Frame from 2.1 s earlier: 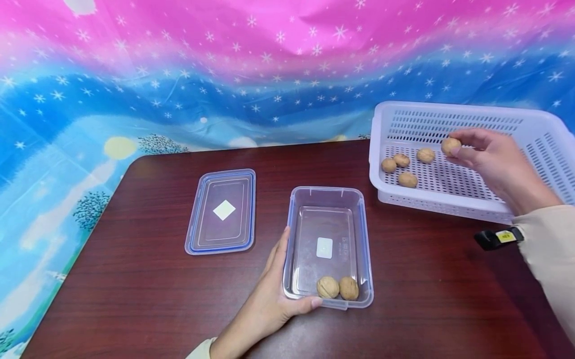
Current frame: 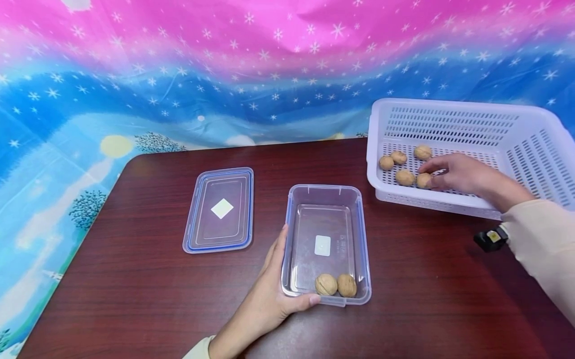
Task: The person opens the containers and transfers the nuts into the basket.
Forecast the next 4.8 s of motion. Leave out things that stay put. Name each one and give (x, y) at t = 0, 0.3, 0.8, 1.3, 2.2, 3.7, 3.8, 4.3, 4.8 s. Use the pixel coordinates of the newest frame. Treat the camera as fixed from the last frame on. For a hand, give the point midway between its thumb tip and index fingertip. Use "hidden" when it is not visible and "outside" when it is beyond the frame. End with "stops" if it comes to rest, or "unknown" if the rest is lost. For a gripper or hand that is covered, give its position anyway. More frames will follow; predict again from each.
right hand: (430, 177) (431, 174) (435, 153) (431, 144) (387, 177) (320, 254) (319, 257) (314, 274) (316, 282)

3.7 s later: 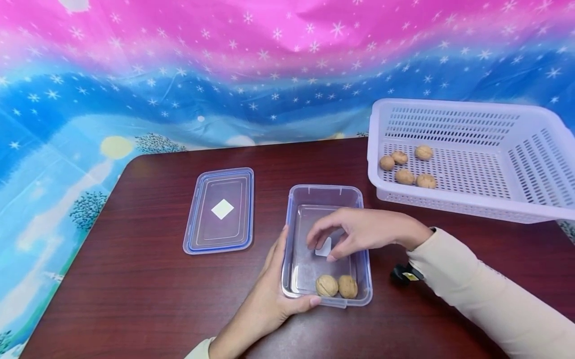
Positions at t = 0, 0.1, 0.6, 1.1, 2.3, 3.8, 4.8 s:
walnut: (327, 285) (327, 285) (327, 285) (324, 285) (318, 284) (338, 240) (422, 145)
right hand: (321, 255) (319, 258) (315, 275) (316, 283) (321, 289) (341, 242) (422, 143)

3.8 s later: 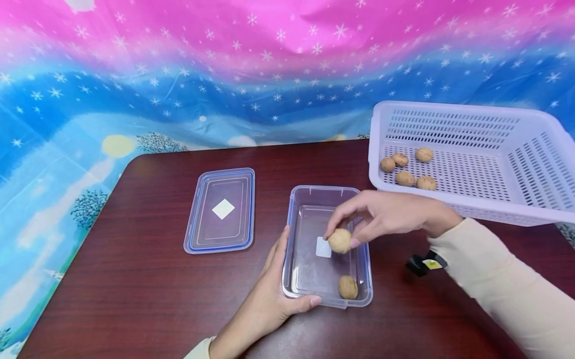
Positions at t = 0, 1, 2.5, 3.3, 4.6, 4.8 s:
walnut: (340, 240) (423, 147) (426, 165) stops
right hand: (342, 242) (423, 145) (427, 162) stops

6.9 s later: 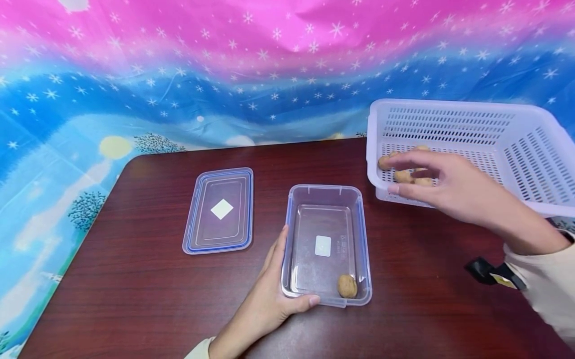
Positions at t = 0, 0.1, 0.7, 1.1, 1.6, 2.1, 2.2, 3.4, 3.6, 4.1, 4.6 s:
darker walnut: (347, 286) (347, 286) (347, 286) (347, 286) (347, 286) (347, 286) (347, 286) (347, 287) (345, 287) (339, 287) (335, 286)
right hand: (390, 177) (384, 183) (337, 245) (335, 268) (337, 277) (339, 283) (339, 283) (340, 282) (339, 287) (339, 288) (338, 293)

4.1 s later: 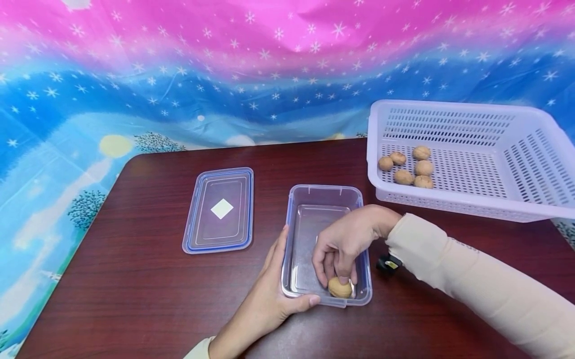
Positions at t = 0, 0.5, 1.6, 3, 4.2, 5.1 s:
darker walnut: (340, 287) (335, 286) (388, 169) (459, 160) (447, 180) (440, 180)
right hand: (340, 288) (338, 293) (389, 169) (459, 156) (449, 177) (460, 169)

